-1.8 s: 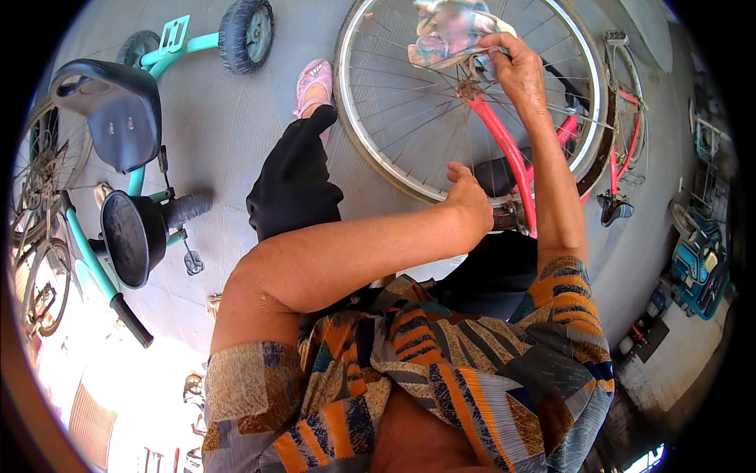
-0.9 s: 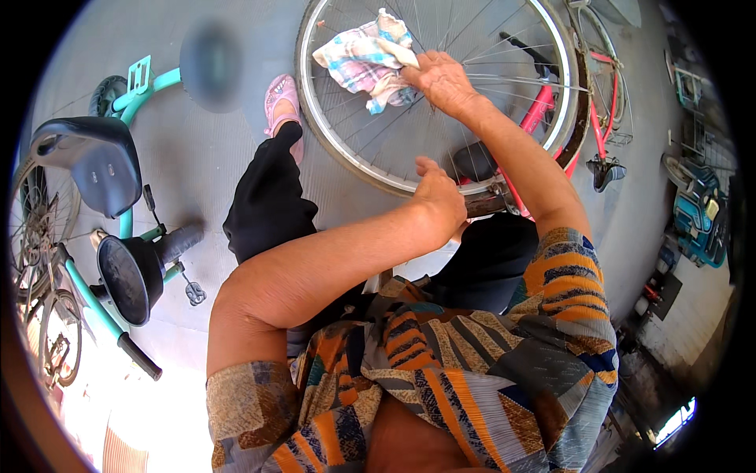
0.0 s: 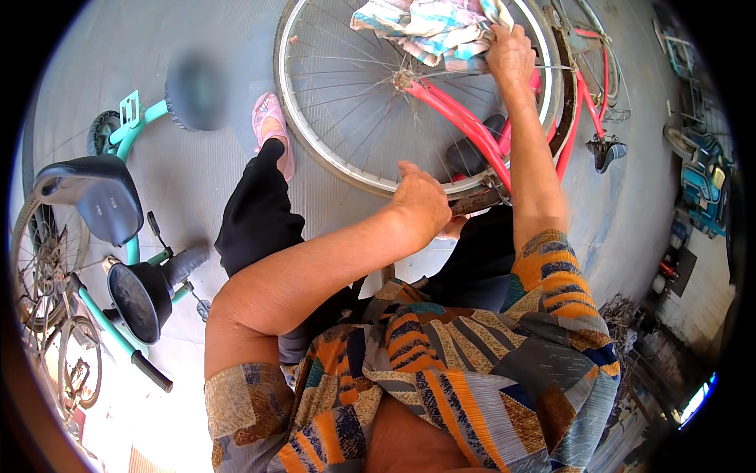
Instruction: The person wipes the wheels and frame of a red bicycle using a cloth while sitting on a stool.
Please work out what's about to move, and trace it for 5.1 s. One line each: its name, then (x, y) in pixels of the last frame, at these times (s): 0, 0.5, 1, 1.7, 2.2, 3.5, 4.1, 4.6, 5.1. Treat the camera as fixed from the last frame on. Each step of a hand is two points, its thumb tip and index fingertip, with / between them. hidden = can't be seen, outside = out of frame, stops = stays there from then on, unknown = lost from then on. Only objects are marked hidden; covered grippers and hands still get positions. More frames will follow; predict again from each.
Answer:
plaid cloth: (435, 28) (441, 33) (365, 56) (340, 111) (372, 147) (420, 152) (388, 127) (387, 147) (400, 144)
red bicycle: (496, 148) (494, 147) (485, 139) (488, 141) (497, 158) (519, 192) (525, 193) stops
left hand: (421, 214)/(425, 194) (425, 216)/(429, 195) (422, 221)/(425, 206) (417, 221)/(420, 202) (410, 203)/(416, 187) (376, 132)/(355, 106) (401, 110)/(383, 117) (411, 163)/(415, 167) (396, 131)/(396, 136)
right hand: (492, 36)/(487, 25) (503, 43)/(499, 34) (366, 110)/(356, 107) (391, 129)/(387, 118) (420, 178)/(413, 171) (472, 222)/(468, 216) (471, 241)/(467, 232) stops

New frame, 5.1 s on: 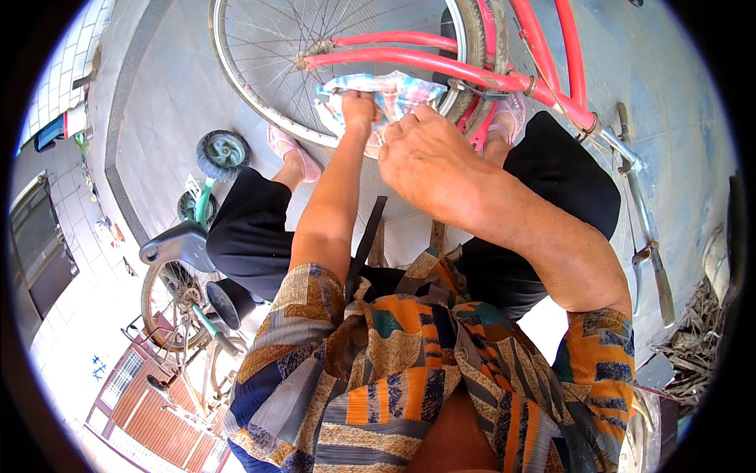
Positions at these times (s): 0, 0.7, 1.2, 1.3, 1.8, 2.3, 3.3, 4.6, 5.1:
plaid cloth: (380, 101) (372, 87) (385, 91) (386, 92) (337, 124) (326, 125) (395, 89) outside (303, 6)
red bicycle: (461, 69) (464, 71) (461, 71) (460, 71) (458, 69) (460, 70) (477, 74) (482, 78) (471, 75)
left hand: (369, 92)/(371, 96) (338, 84)/(343, 88) (377, 117)/(384, 120) (374, 123)/(382, 126) (290, 108)/(297, 108) (373, 121)/(365, 128) (432, 122)/(427, 117) outside/(322, 0) (275, 17)/(273, 16)
right hand: (411, 168)/(409, 159) (398, 166)/(396, 159) (396, 161)/(389, 152) (396, 160)/(390, 149) (413, 168)/(409, 158) (410, 168)/(405, 157) (391, 168)/(389, 159) (398, 150)/(396, 148) (393, 155)/(390, 152)

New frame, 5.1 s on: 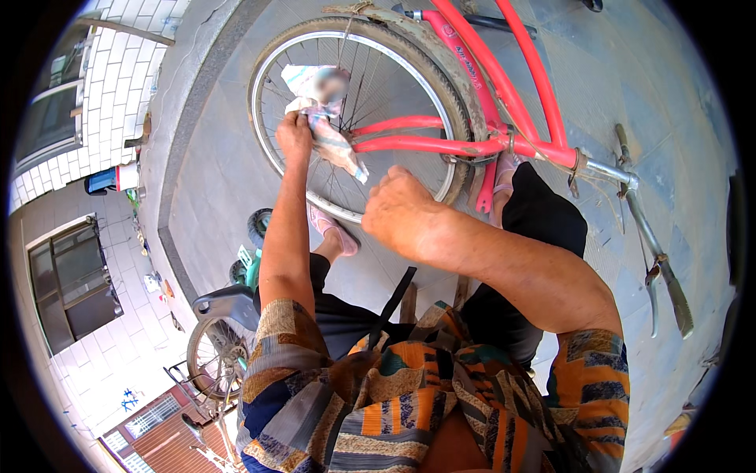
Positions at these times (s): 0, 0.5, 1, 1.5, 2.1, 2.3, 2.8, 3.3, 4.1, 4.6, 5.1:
plaid cloth: (321, 104) (302, 49) (315, 80) (302, 141) (349, 222) (366, 229) (389, 267) (365, 254) (406, 238) (403, 255) (410, 269)
red bicycle: (461, 147) (462, 147) (454, 146) (455, 144) (449, 133) stops
left hand: (301, 115)/(300, 114) (321, 67)/(310, 70) (318, 115)/(313, 115) (271, 168)/(276, 155) (374, 274)/(366, 263) (377, 284)/(388, 278) (342, 246)/(362, 237) (329, 262)/(331, 263) (431, 321)/(424, 297) (387, 263)/(366, 245) (371, 253)/(367, 258)
right hand: (393, 227)/(392, 225) (388, 221)/(389, 217) (391, 219)/(391, 215) (388, 213)/(386, 211) (355, 194)/(350, 201) (358, 195)/(349, 212) (359, 254)/(357, 261) (375, 248)/(379, 238) (381, 219)/(370, 211) (368, 238)/(359, 236) (374, 250)/(375, 266)

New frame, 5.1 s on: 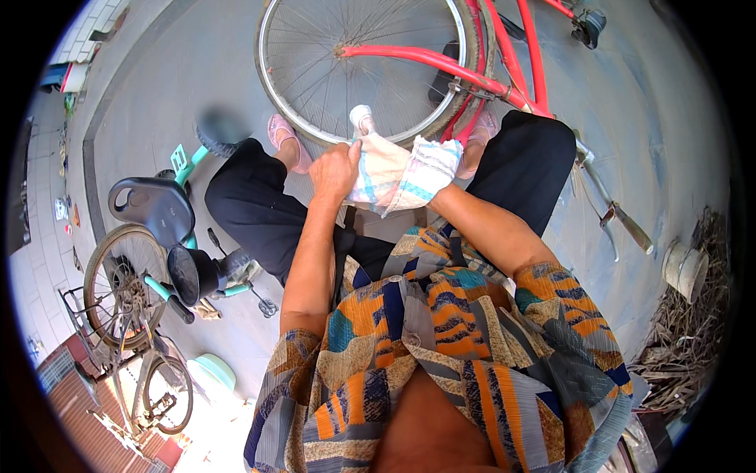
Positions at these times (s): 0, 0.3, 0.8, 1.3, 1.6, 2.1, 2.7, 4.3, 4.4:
plaid cloth: (396, 169) (398, 159) (422, 130) (405, 98) (410, 92) outside outside (345, 17) (343, 16)
red bicycle: (467, 73) (469, 74) (455, 68) (444, 66) (463, 61) (456, 69) (445, 68) (432, 63) (429, 61)
left hand: (358, 146)/(345, 156) (331, 150)/(322, 140) (360, 130)/(358, 121) (383, 130)/(384, 124) (364, 141)/(365, 134) (371, 147)/(374, 136) (382, 142)/(382, 131) (386, 129)/(384, 117) (385, 128)/(383, 116)
right hand: (369, 138)/(366, 153) (395, 122)/(386, 138) (436, 95)/(414, 107) (410, 81)/(398, 88) (447, 66)/(435, 69) outside outside outside outside

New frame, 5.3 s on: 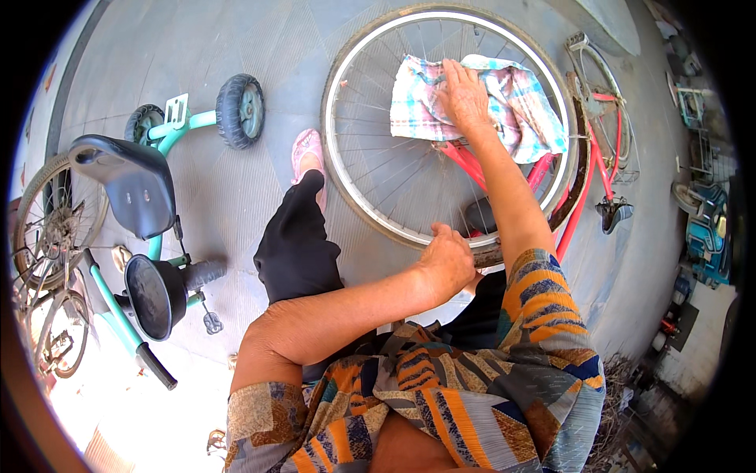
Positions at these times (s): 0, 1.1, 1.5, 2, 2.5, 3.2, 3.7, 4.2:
plaid cloth: (478, 104) (459, 87) (459, 87) (462, 83) (431, 93) (438, 101) (458, 112) (453, 106)
red bicycle: (514, 189) (513, 183) (515, 186) (516, 181) (514, 177) (516, 192) (516, 219) (513, 216)
left hand: (453, 268)/(452, 254) (462, 263)/(455, 247) (468, 271)/(461, 248) (460, 255)/(454, 243) (454, 260)/(446, 244) (449, 245)/(448, 234) (443, 212)/(441, 198) (395, 92)/(381, 77)
right hand: (442, 91)/(444, 66) (431, 94)/(430, 85) (423, 81)/(424, 76) (391, 57)/(394, 49) (399, 70)/(399, 48) (418, 113)/(415, 94) (447, 264)/(445, 254) (451, 266)/(447, 257)

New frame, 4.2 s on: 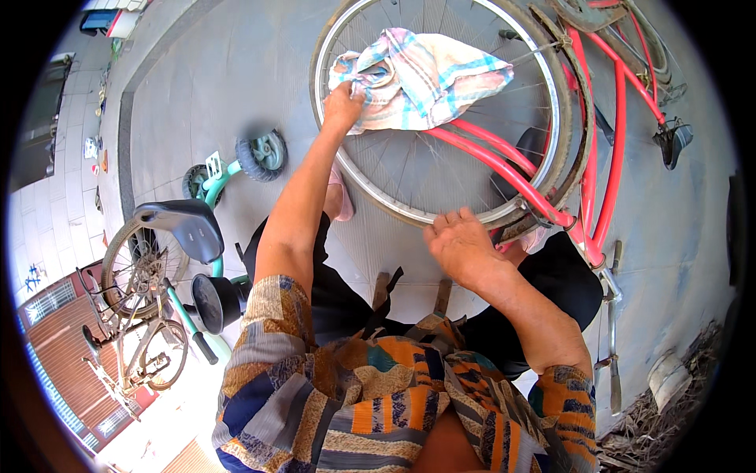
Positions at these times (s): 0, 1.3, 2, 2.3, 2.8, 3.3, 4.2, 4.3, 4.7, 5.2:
plaid cloth: (416, 80) (405, 81) (400, 78) (403, 78) (404, 86) (405, 85) (403, 119) (402, 139) (392, 107) (417, 46)
red bicycle: (510, 173) (513, 176) (516, 176) (518, 178) (520, 186) (523, 183) (530, 190) (530, 191) (534, 191) (540, 197)
left hand: (361, 92)/(347, 83) (345, 67)/(334, 77) (371, 88)/(367, 94) (360, 78)/(347, 68) (362, 56)/(340, 56) (378, 87)/(359, 74) (409, 186)/(405, 187) (413, 205)/(409, 206) (360, 84)/(359, 80) (422, 84)/(429, 77)
right hand: (444, 245)/(440, 236) (437, 245)/(434, 233) (422, 243)/(421, 234) (414, 244)/(413, 236) (439, 254)/(437, 243) (432, 251)/(432, 244) (411, 227)/(408, 220) (406, 221)/(403, 215) (420, 243)/(413, 237) (440, 204)/(436, 200)

